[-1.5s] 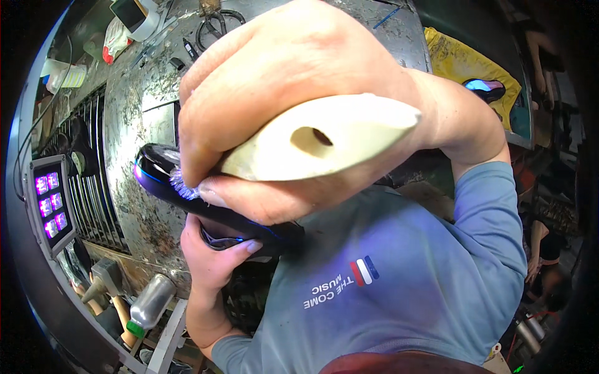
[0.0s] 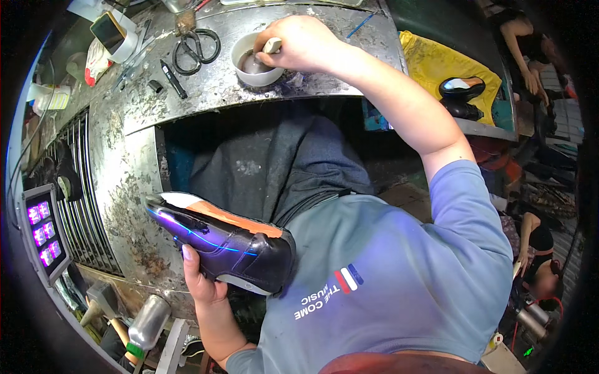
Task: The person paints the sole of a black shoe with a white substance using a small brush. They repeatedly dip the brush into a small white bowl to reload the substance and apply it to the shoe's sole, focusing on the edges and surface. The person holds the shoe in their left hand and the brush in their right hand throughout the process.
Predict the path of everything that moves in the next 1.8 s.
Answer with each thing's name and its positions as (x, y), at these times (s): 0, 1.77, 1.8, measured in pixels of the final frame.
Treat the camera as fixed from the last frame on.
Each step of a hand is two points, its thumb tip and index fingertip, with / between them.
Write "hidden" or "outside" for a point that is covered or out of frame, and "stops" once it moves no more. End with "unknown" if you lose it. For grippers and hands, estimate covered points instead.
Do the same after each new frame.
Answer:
black shoe: (227, 243) (221, 259) (222, 259)
small brush with cream handle: (268, 50) (261, 219) (261, 219)
right hand: (260, 58)/(259, 46) (258, 239)/(252, 215) (259, 239)/(252, 215)

